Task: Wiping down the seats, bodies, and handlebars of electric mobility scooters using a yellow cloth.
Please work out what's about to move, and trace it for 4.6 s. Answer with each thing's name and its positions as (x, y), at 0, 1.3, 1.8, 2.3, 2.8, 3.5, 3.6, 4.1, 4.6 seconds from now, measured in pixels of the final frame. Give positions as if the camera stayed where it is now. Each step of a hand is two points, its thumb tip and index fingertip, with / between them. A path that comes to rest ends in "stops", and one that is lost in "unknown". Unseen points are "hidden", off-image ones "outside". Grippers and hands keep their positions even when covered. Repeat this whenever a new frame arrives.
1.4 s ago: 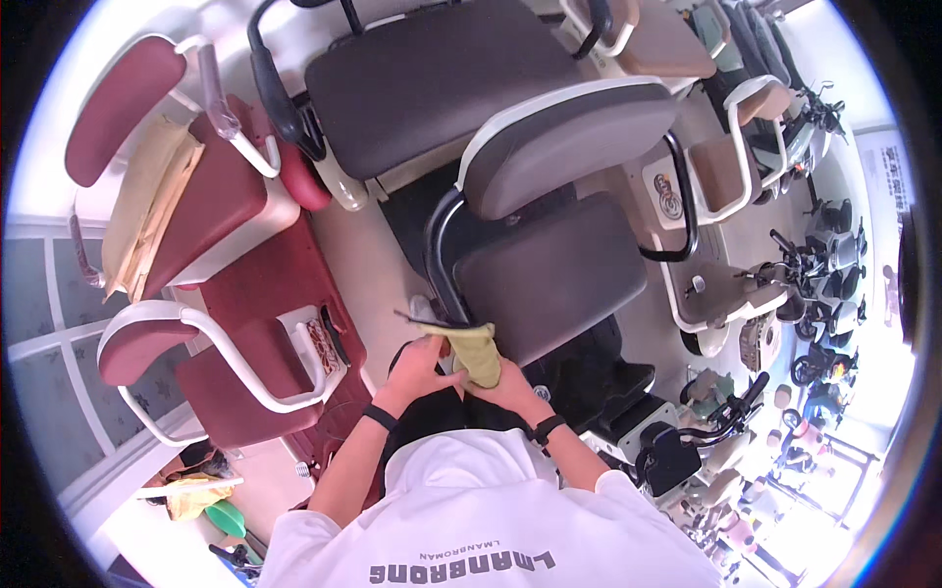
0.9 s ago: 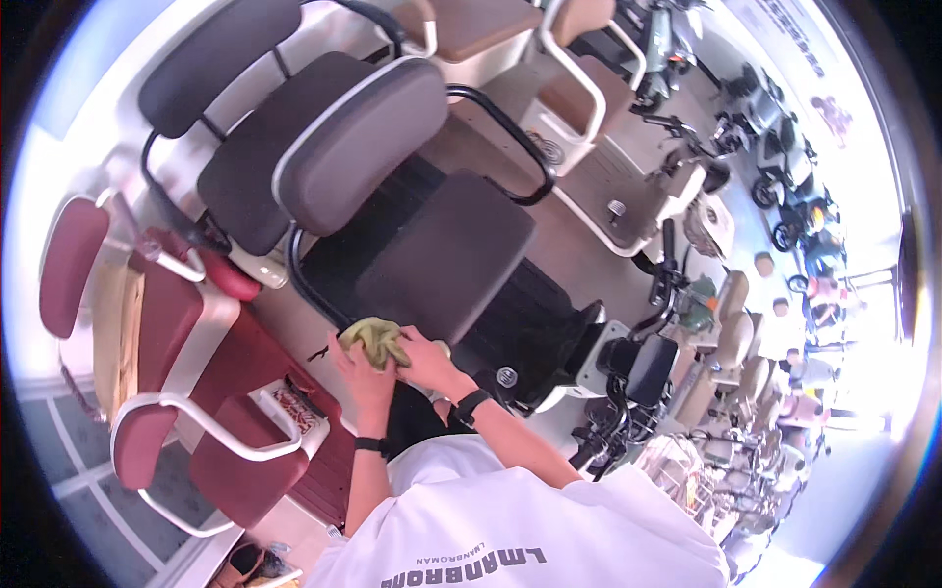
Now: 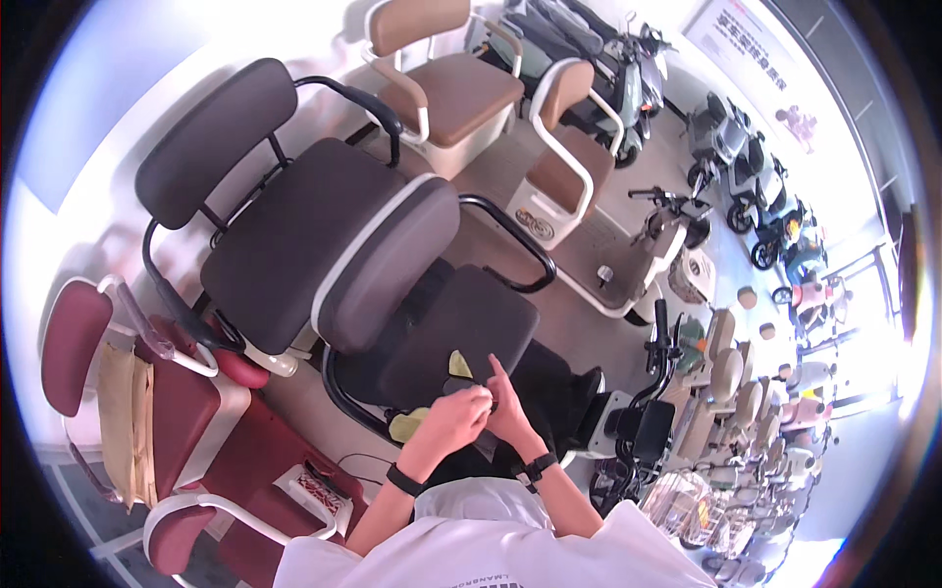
yellow cleaning cloth: (427, 412) (359, 283) (368, 270) (488, 204) (459, 211) (545, 294) (554, 299) (570, 311) (512, 267)
left hand: (484, 415)/(484, 407) (400, 311)/(364, 288) (403, 292)/(389, 254) (491, 229)/(483, 203) (476, 224)/(473, 211) (544, 297)/(542, 296) (549, 300)/(547, 298) (567, 296)/(567, 287) (520, 298)/(515, 281)
right hand: (472, 408)/(484, 367) (389, 309)/(384, 262) (413, 273)/(408, 239) (499, 232)/(521, 205) (483, 229)/(488, 211) (550, 287)/(548, 285) (554, 297)/(554, 295) (587, 304)/(572, 310) (509, 272)/(514, 251)

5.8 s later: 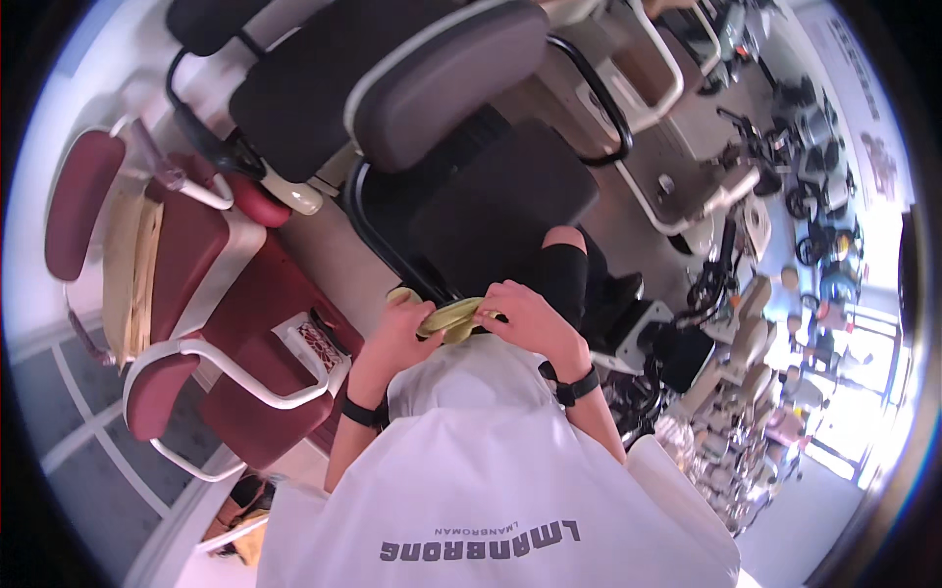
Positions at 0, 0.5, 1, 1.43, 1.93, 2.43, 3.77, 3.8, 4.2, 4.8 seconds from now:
yellow cleaning cloth: (455, 316) (513, 360) (648, 435) (641, 414) (614, 411) (609, 412) (620, 410) (626, 404) (572, 357) (473, 282)
left hand: (442, 332)/(434, 317) (475, 372)/(485, 355) (638, 397)/(680, 387) (611, 454)/(638, 439) (712, 584)/(753, 560) (713, 513)/(746, 472) (659, 482)/(665, 448) (666, 472)/(671, 437) (591, 335)/(590, 338) (477, 323)/(477, 307)
right hand: (482, 321)/(484, 317) (535, 376)/(535, 375) (641, 476)/(649, 474) (603, 444)/(628, 443) (609, 442)/(630, 442) (613, 444)/(627, 445) (620, 445)/(641, 448) (624, 445)/(646, 448) (541, 385)/(561, 357) (506, 328)/(513, 278)

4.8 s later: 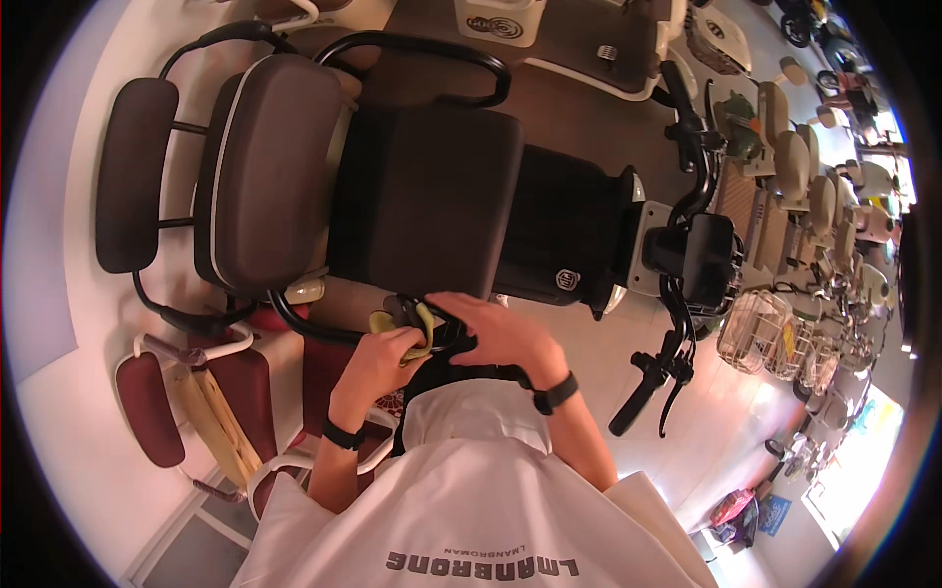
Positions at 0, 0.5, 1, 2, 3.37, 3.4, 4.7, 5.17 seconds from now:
yellow cleaning cloth: (405, 326) (413, 314) (447, 149) (440, 130) (477, 161) (475, 160) (498, 159) (487, 197)
left hand: (429, 359)/(420, 346) (368, 308)/(363, 290) (458, 197)/(442, 173) (436, 149)/(429, 122) (479, 141)/(474, 128) (475, 138)/(470, 126) (513, 169)/(487, 137) (510, 205)/(504, 174)
right hand: (456, 351)/(438, 301) (447, 322)/(455, 313) (472, 218)/(478, 183) (453, 178)/(446, 156) (495, 150)/(512, 126) (491, 149)/(509, 126) (520, 181)/(538, 165) (515, 196)/(531, 190)

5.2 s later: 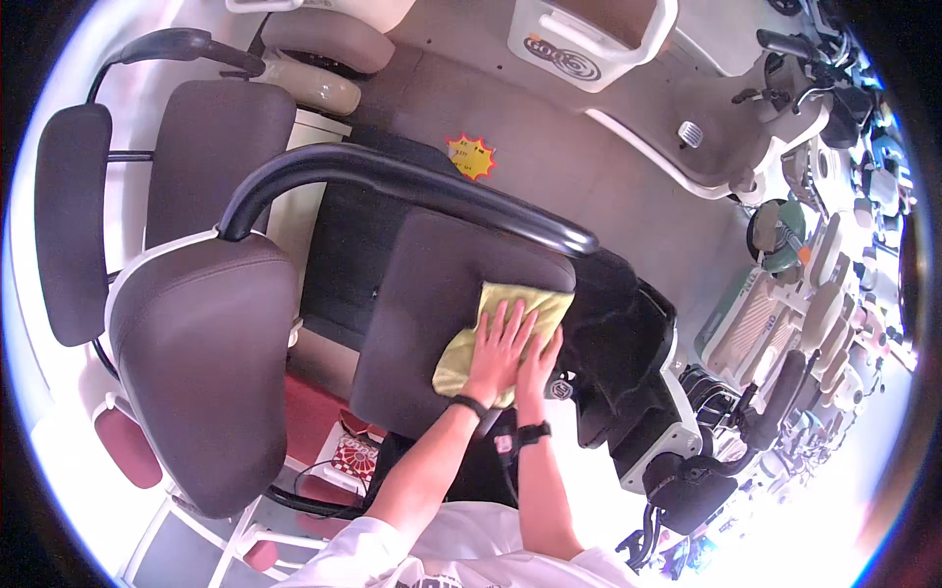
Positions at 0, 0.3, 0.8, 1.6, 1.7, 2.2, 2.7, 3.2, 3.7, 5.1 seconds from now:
yellow cleaning cloth: (503, 331) (475, 378) (462, 389) (455, 398) (450, 394) (430, 379) (434, 389) (431, 377) (449, 420) (596, 560)
left hand: (528, 351)/(531, 314) (493, 395)/(502, 370) (484, 408)/(501, 386) (473, 420)/(497, 400) (467, 411)/(486, 383) (415, 383)/(401, 351) (415, 395)/(400, 368) (394, 371)/(363, 347) (462, 412)/(465, 405) (603, 586)/(618, 585)
right hand: (537, 339)/(557, 326) (494, 395)/(524, 377) (478, 407)/(500, 386) (465, 416)/(486, 400) (462, 422)/(485, 402) (429, 425)/(429, 394) (432, 419)/(424, 399) (434, 411)/(427, 391) (466, 427)/(473, 424) (569, 576)/(606, 567)

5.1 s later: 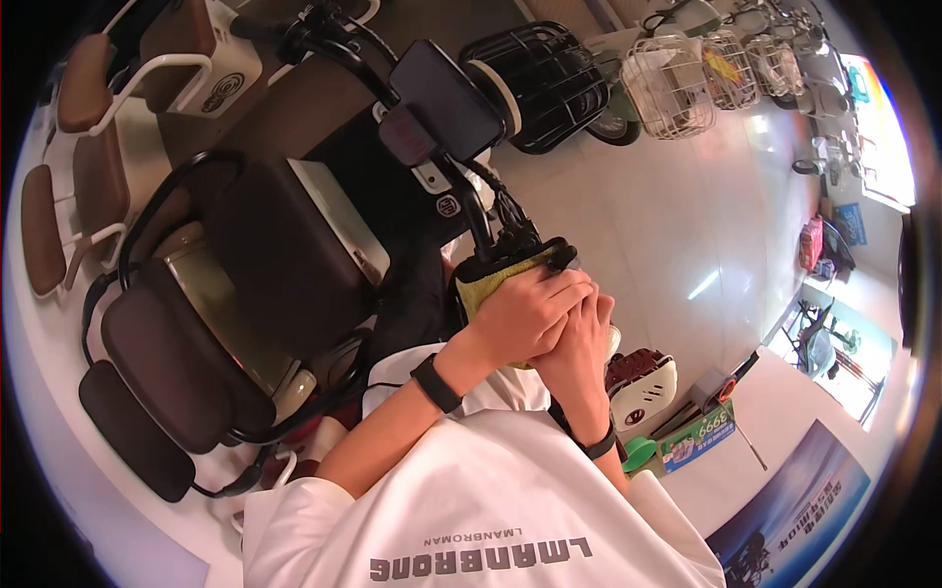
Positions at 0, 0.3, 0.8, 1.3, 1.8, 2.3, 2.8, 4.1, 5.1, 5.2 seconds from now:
yellow cleaning cloth: (493, 282) (487, 283) (500, 286) (477, 288) (499, 314) (479, 357) (496, 346) (514, 286) (486, 334) (457, 348)
black scooter handlebar with display: (434, 115) (434, 115) (434, 115) (438, 125) (441, 102) (425, 123) (441, 119) (466, 101) (428, 132) (433, 146)
left hand: (567, 308)/(593, 288) (548, 294)/(575, 263) (300, 218)/(295, 181) (296, 70)/outside (287, 61)/(313, 2) (288, 42)/(306, 10) (291, 34)/(323, 8) (318, 16)/outside (332, 5)/outside outside
right hand: (529, 337)/(552, 281) (523, 326)/(558, 274) (487, 324)/(557, 264) (445, 309)/(531, 267) (478, 306)/(550, 290) (450, 336)/(500, 337) (454, 328)/(511, 331) (496, 277)/(564, 271) (474, 318)/(509, 329) (444, 330)/(478, 345)

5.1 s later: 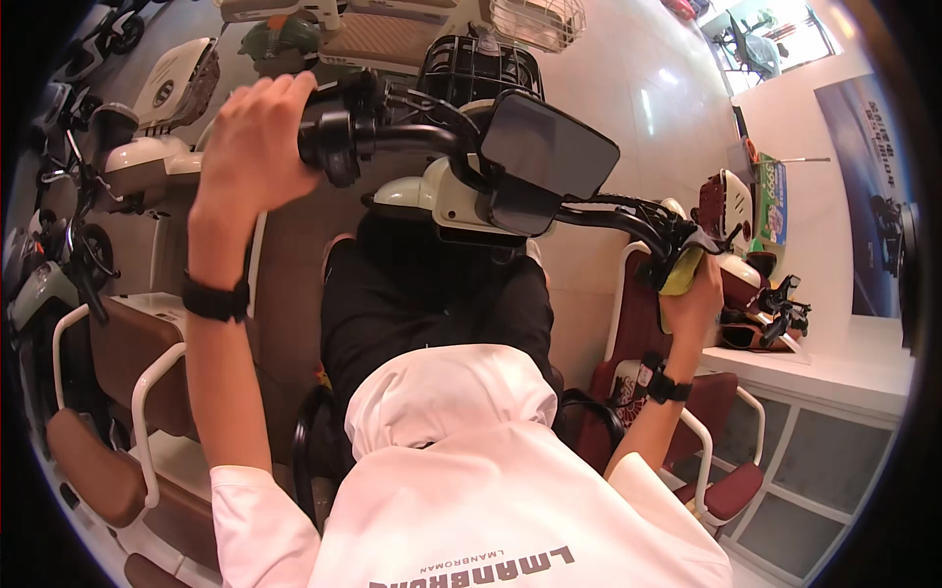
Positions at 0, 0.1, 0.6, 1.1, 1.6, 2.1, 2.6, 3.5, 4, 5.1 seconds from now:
yellow cleaning cloth: (684, 268) (681, 298) (698, 250) (692, 221) (671, 283) (671, 251) (673, 256) (572, 174) (510, 150) (461, 213)
black scooter handlebar with display: (537, 169) (554, 176) (540, 170) (525, 171) (543, 174) (539, 161) (531, 149) stops
left hand: (304, 144)/(307, 85) (330, 105)/(347, 42) (313, 190)/(293, 125) (302, 231)/(279, 168) (317, 120)/(329, 59) (327, 182)/(319, 78) (579, 334)/(583, 188) (531, 107)/(553, 82) (542, 216)/(549, 165) (544, 213)/(534, 172)
right hand: (665, 270)/(693, 247) (659, 300)/(690, 279) (678, 253)/(698, 235) (677, 227)/(695, 201) (649, 283)/(680, 264) (661, 253)/(694, 228) (587, 291)/(595, 283) (634, 197)/(643, 181) (485, 236)/(527, 193) (521, 242)/(562, 200)

